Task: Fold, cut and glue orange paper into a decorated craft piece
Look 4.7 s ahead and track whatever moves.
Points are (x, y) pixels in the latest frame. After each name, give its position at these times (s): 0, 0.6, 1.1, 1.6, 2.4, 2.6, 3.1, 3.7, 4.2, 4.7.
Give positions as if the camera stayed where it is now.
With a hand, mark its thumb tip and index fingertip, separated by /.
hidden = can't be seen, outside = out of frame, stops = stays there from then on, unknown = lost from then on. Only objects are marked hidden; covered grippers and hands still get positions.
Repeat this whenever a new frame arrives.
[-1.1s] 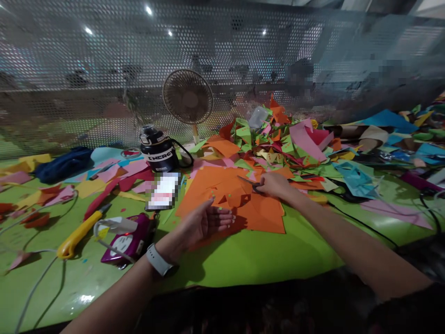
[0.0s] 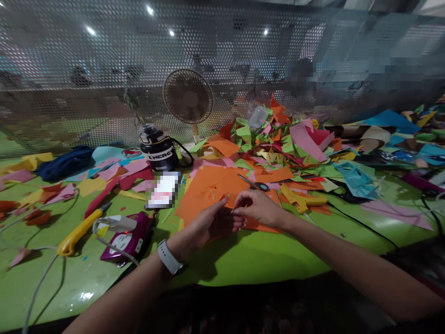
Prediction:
small orange paper craft with green dots: (221, 197) (224, 197) (228, 195) (228, 194) stops
left hand: (226, 200)/(240, 214) (223, 208)/(230, 207) (233, 204)/(234, 203) (236, 204)/(238, 204) (237, 205)/(237, 206) (238, 205)/(237, 206) (240, 204)/(238, 207) (241, 204)/(238, 208) (246, 209)/(242, 211) (245, 208)/(242, 212)
right hand: (234, 211)/(236, 210) (236, 198)/(239, 197) (239, 196)/(243, 195) (238, 198)/(240, 197) (242, 194)/(243, 194) (241, 195)/(242, 195) (240, 197)/(244, 191) (241, 199)/(244, 193) (238, 199)/(242, 188) (237, 198)/(240, 183)

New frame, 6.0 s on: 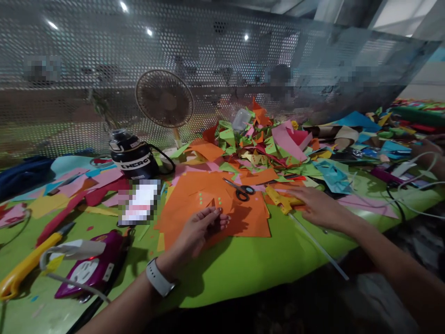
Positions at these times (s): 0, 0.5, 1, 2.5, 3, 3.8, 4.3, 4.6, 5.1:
yellow hot glue gun: (281, 199) (284, 194) (277, 188) (247, 202) (247, 202) (247, 202) (247, 203) (247, 203) (246, 210)
right hand: (303, 207)/(281, 192) (296, 201)/(283, 191) (269, 203)/(266, 198) (239, 214)/(250, 221) (238, 214)/(241, 214) (238, 213)/(236, 208) (239, 215)/(237, 210) (238, 216)/(237, 212) (242, 218)/(246, 217)

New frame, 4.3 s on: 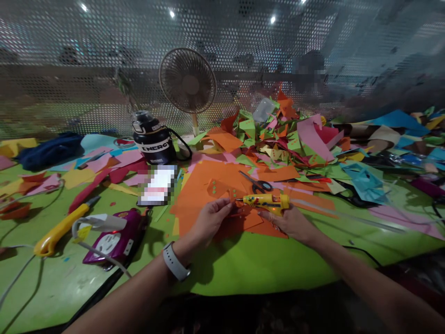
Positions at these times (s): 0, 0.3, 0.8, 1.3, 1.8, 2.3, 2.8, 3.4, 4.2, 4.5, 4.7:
yellow hot glue gun: (269, 201) (269, 201) (266, 209) (302, 196) (298, 194) (322, 192) stops
right hand: (257, 212)/(254, 207) (256, 213)/(254, 208) (259, 216)/(263, 215) (307, 206)/(297, 189) (306, 204)/(297, 190) (329, 201)/(324, 190) (255, 211)/(249, 212) (234, 216)/(232, 217) (245, 204)/(244, 208) (247, 200)/(246, 203) (246, 200)/(245, 202)

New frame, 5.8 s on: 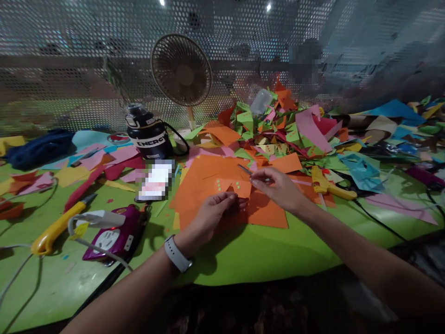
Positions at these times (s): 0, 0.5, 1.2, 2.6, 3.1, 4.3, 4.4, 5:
small orange paper craft with green dots: (231, 188) (225, 176) (206, 174) (218, 184) stops
left hand: (237, 195)/(239, 198) (231, 188)/(230, 186) (217, 179)/(214, 179) (230, 188)/(230, 190) stops
right hand: (251, 182)/(251, 181) (237, 182)/(245, 186) (220, 244)/(224, 213) (238, 188)/(228, 180) (242, 189)/(232, 182) (239, 191)/(230, 186) stops

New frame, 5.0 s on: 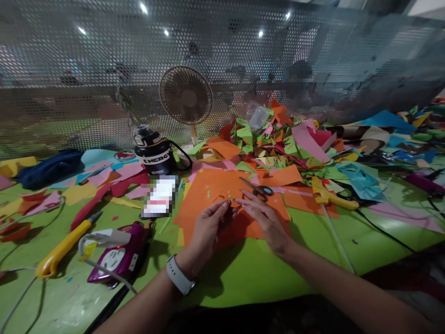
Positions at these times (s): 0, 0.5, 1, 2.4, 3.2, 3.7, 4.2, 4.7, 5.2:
small orange paper craft with green dots: (220, 196) (227, 196) (224, 201) (227, 198) (227, 200) (227, 200) (227, 200) (224, 200) (233, 190)
left hand: (231, 202)/(230, 203) (239, 206)/(236, 207) (245, 211)/(236, 215) (237, 210)/(235, 214) (241, 207)/(239, 214) (240, 206)/(238, 214) (240, 206)/(238, 214) (244, 210)/(236, 221) (235, 202)/(232, 202)
right hand: (243, 205)/(234, 201) (248, 197)/(245, 190) (243, 202)/(242, 194) (244, 203)/(244, 192) (242, 206)/(242, 192) (241, 207)/(242, 193) (243, 204)/(242, 192) (241, 208)/(240, 194) (247, 197)/(248, 187)

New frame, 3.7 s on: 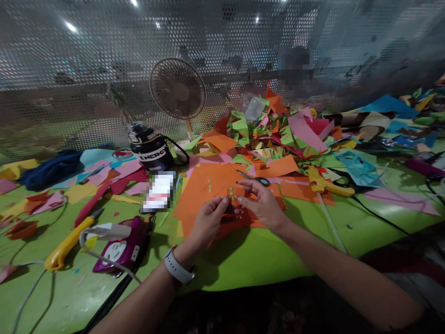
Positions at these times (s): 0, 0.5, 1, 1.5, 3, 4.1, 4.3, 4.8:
small orange paper craft with green dots: (222, 191) (222, 191) (220, 192) (228, 181) hidden hidden hidden hidden
orange paper sheet: (245, 209) (245, 209) (245, 209) (245, 209) (245, 209) (230, 211) (219, 241) (238, 204)
left hand: (235, 196)/(234, 204) (235, 196)/(234, 205) (239, 200)/(232, 211) (229, 193)/(228, 193) (223, 188)/(228, 194) (229, 195)/(225, 184) (193, 169)/(197, 165) (224, 195)/(221, 181)
right hand: (237, 198)/(237, 184) (238, 195)/(238, 183) (236, 198)/(235, 186) (242, 188)/(243, 178) (264, 129)/(263, 129) (236, 201)/(235, 196) (252, 234)/(250, 234) (264, 206)/(262, 198)

